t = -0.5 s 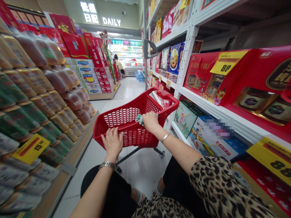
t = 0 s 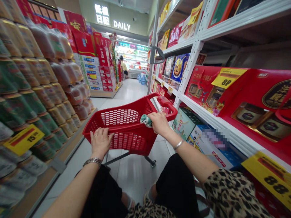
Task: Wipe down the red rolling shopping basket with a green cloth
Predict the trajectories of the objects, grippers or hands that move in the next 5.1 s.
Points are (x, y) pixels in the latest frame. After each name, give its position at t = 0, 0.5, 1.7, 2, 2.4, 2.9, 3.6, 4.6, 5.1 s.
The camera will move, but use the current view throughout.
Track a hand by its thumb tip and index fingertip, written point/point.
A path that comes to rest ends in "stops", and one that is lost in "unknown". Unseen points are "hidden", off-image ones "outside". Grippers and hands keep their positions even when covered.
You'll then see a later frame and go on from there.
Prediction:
red rolling shopping basket: (131, 127) (131, 127) (130, 129) (131, 129) (131, 127) (128, 129) (127, 129) (126, 129) (123, 130)
green cloth: (146, 121) (173, 112) (147, 145) (147, 146) (148, 154) (134, 129) (156, 118) (144, 129) (138, 142)
left hand: (112, 134)/(109, 130) (111, 134)/(109, 130) (114, 135)/(109, 132) (114, 135)/(110, 132) (114, 136)/(110, 133) (114, 137)/(110, 133) (114, 137)/(109, 132) (130, 140)/(127, 124) (135, 140)/(134, 129)
right hand: (152, 121)/(147, 120) (179, 113)/(171, 108) (151, 147)/(146, 145) (152, 150)/(146, 145) (154, 157)/(148, 153) (141, 132)/(133, 128) (162, 118)/(155, 114) (154, 133)/(145, 125) (154, 144)/(136, 139)

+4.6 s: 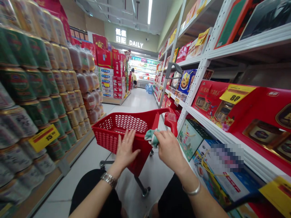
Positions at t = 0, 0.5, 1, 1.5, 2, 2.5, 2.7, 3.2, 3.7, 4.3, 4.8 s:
red rolling shopping basket: (134, 136) (132, 136) (133, 136) (137, 135) (139, 132) (142, 133) (142, 134) (142, 134) (142, 135) (140, 136) (140, 136)
green cloth: (152, 137) (146, 149) (168, 128) (164, 121) (143, 146) (150, 142) (160, 136) (181, 133) (158, 137) (145, 132) (142, 132)
left hand: (136, 148)/(134, 131) (141, 148)/(141, 136) (137, 146)/(135, 134) (132, 146)/(130, 133) (131, 144)/(127, 131) unknown
right hand: (161, 142)/(152, 134) (161, 154)/(145, 146) (176, 131)/(166, 125) (169, 125)/(161, 118) (153, 147)/(140, 142) (158, 144)/(150, 143) (168, 138)/(160, 135) (180, 137)/(182, 129) (167, 143)/(156, 132) (151, 129)/(144, 132) (151, 129)/(140, 130)

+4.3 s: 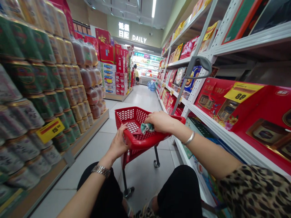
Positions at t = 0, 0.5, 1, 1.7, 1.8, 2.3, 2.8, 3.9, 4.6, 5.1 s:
red rolling shopping basket: (142, 132) (142, 132) (143, 130) (145, 131) (145, 130) (148, 129) (152, 130) stops
green cloth: (147, 128) (144, 128) (165, 117) (167, 116) (168, 116) (164, 120) (143, 127) (170, 127) (153, 129) (169, 126)
left hand: (131, 142)/(128, 128) (131, 142)/(128, 129) (130, 142)/(128, 128) (130, 139)/(128, 126) (130, 137)/(128, 124) (131, 132)/(130, 121) (132, 130)/(130, 117) (132, 129)/(130, 116) (134, 129)/(131, 116) (130, 134)/(127, 119)
right hand: (153, 125)/(146, 128) (153, 125)/(142, 126) (171, 118)/(164, 117) (170, 120)/(167, 119) (170, 120)/(167, 119) (169, 126)/(163, 118) (144, 133)/(140, 124) (173, 137)/(167, 125) (154, 134)/(148, 129) (174, 134)/(168, 122)

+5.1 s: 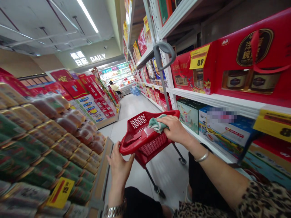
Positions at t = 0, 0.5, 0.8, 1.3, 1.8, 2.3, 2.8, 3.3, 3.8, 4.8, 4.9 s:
red rolling shopping basket: (146, 137) (147, 135) (143, 136) (143, 135) (143, 133) (145, 133) (141, 133) (141, 134) (141, 137) stops
green cloth: (157, 124) (140, 141) (150, 135) (165, 125) (145, 136) (160, 127) (151, 134) (158, 134) (142, 91) (137, 57) (131, 49)
left hand: (132, 151)/(121, 140) (134, 143)/(134, 145) (126, 145)/(127, 144) (122, 141)/(123, 142) (120, 138)/(121, 139) (120, 138)/(121, 138) (145, 141)/(142, 130) (140, 141)/(138, 137) (135, 144)/(135, 141) (132, 147)/(132, 143) (131, 147)/(131, 144)
right hand: (165, 128)/(155, 122) (146, 146)/(137, 144) (155, 136)/(147, 136) (173, 127)/(161, 122) (150, 137)/(142, 137) (167, 129)/(156, 124) (160, 136)/(149, 131) (166, 136)/(155, 131) (143, 98)/(142, 86) (133, 67)/(135, 55) (127, 58)/(129, 45)

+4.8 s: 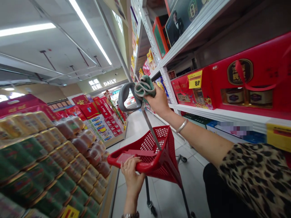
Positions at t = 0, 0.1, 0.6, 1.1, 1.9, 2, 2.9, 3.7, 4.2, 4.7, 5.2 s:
red rolling shopping basket: (150, 157) (151, 156) (146, 154) (144, 157) (142, 160) (143, 160) (144, 161) (145, 163) (147, 156) (142, 161) (145, 162)
green cloth: (144, 88) (140, 83) (146, 107) (133, 70) (113, 105) (115, 113) (141, 82) (140, 103) (134, 53) outside (103, 29)
left hand: (141, 168)/(141, 164) (140, 168)/(140, 164) (138, 170)/(140, 164) (139, 169)/(142, 163) (139, 170)/(142, 163) (139, 170)/(143, 163) (140, 169)/(143, 162) (141, 170)/(144, 163) (141, 170)/(143, 164) (140, 172)/(141, 166) (138, 173)/(141, 167)
right hand: (141, 95)/(142, 87) (136, 89)/(138, 81) (145, 113)/(142, 107) (132, 78)/(132, 71) (122, 103)/(104, 103) (123, 108)/(106, 112) (147, 84)/(141, 79) (143, 105)/(134, 103) (138, 58)/(133, 49) outside (107, 39)/(97, 24)

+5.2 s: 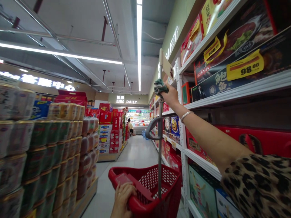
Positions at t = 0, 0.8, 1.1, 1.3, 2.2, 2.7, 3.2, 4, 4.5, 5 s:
red rolling shopping basket: (148, 190) (154, 193) (153, 192) (151, 193) (151, 190) (150, 189) (149, 189) (150, 183) stops
green cloth: (160, 87) (163, 133) (160, 159) (156, 177) (148, 201) (174, 193) (163, 183) (149, 217) outside (150, 206)
left hand: (128, 207)/(133, 199) (131, 194)/(136, 191) (133, 193)/(136, 190) (133, 192)/(136, 190) (136, 191)/(137, 190) (134, 193)/(135, 190) (130, 198)/(135, 184) (137, 189)/(134, 197) (133, 186)/(134, 195) (133, 188)/(137, 196)
right hand: (160, 91)/(158, 85) (162, 138)/(161, 128) (163, 165)/(159, 154) (162, 187)/(155, 173) (154, 206)/(145, 199) (179, 202)/(172, 188) (166, 190)/(159, 181) outside/(144, 217) outside/(159, 217) (144, 217)/(139, 216)

